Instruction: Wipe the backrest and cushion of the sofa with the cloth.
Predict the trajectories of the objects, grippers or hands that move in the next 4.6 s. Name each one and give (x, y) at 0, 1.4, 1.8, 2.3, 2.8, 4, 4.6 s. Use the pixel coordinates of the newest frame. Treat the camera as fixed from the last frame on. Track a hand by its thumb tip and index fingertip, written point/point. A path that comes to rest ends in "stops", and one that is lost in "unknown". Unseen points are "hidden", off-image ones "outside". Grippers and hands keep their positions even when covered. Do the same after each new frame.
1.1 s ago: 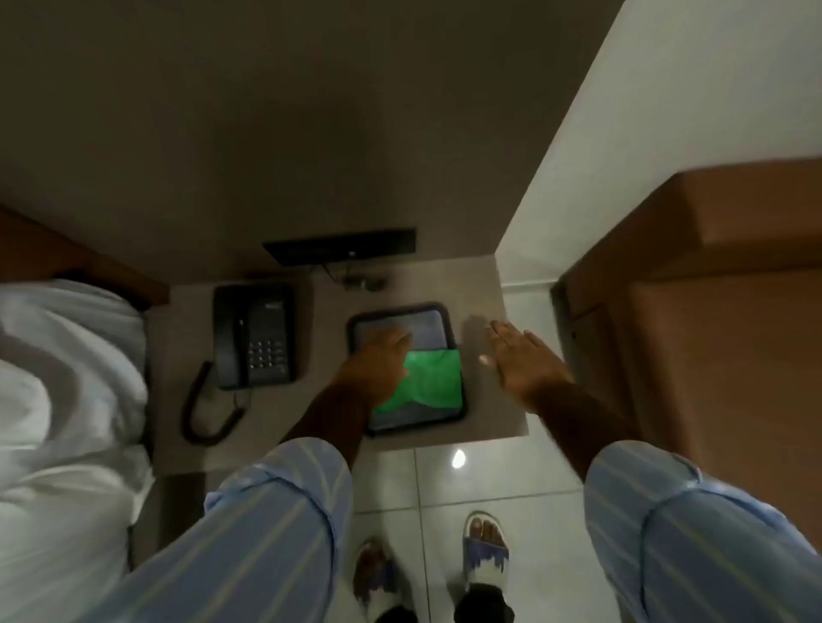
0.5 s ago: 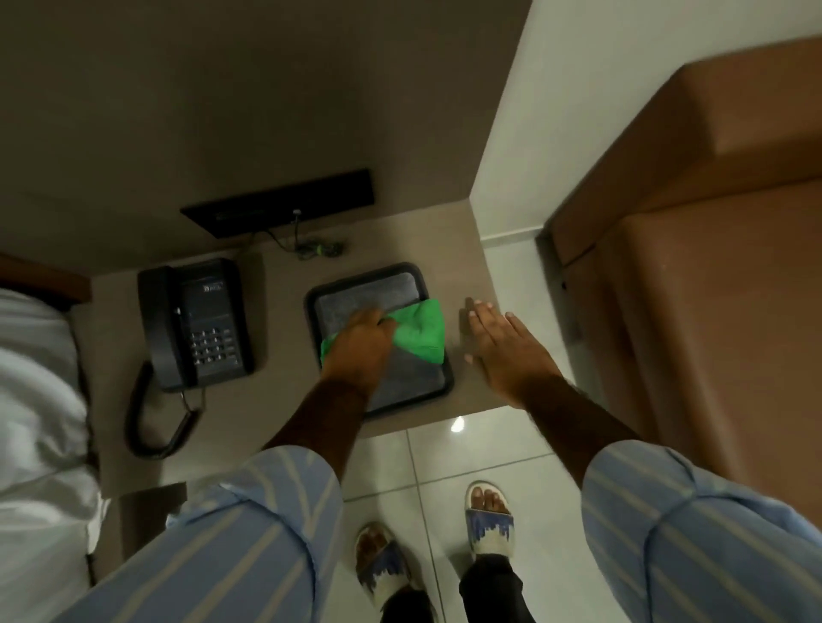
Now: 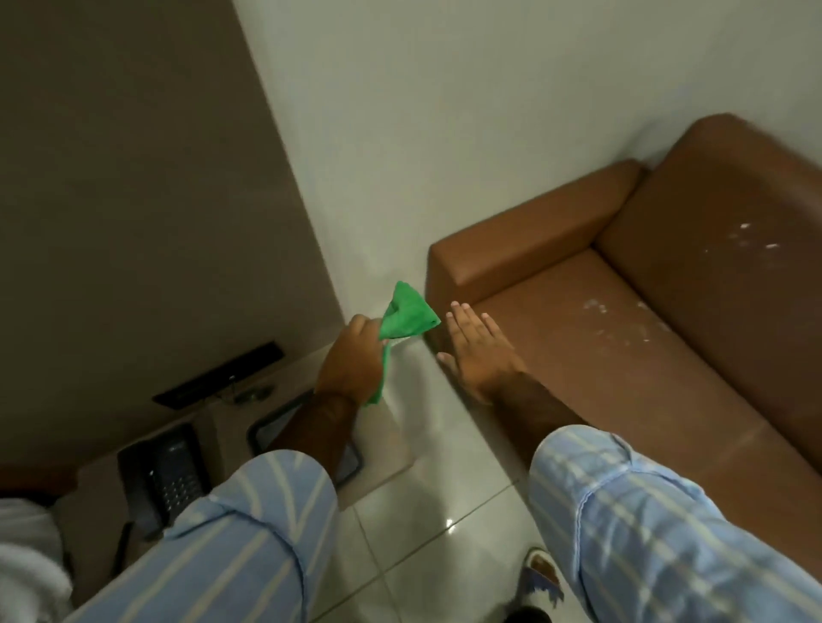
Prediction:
green cloth: (403, 319) (775, 231) (679, 233) (668, 281) (675, 342) (690, 365) (621, 284)
left hand: (382, 340)/(380, 332) (765, 256)/(758, 244) (678, 249)/(667, 245) (650, 298)/(643, 283) (667, 361)/(670, 346) (701, 393)/(697, 390) (630, 296)/(610, 292)
right hand: (440, 349)/(452, 309) outside outside stops

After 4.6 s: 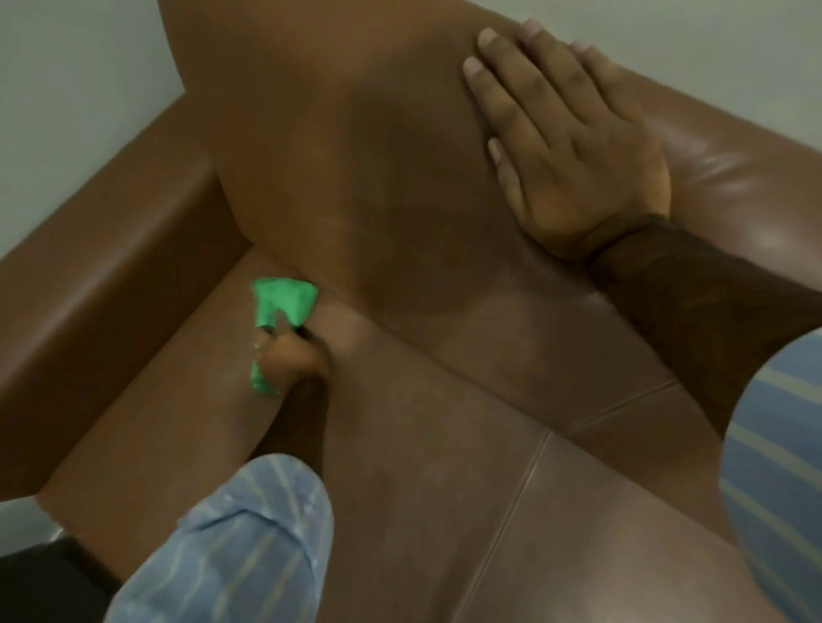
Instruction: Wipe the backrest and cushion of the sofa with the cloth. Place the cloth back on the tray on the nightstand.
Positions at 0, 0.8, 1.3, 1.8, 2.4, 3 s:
green cloth: (281, 310) (383, 383) (298, 347) (264, 502) outside outside
left hand: (303, 324)/(288, 318) (364, 423)/(382, 391) (298, 375)/(290, 346) (223, 552)/(231, 493) outside outside
right hand: (497, 129)/(486, 46) (499, 128)/(485, 44) (492, 136)/(478, 47) (286, 442)/(304, 362) outside outside

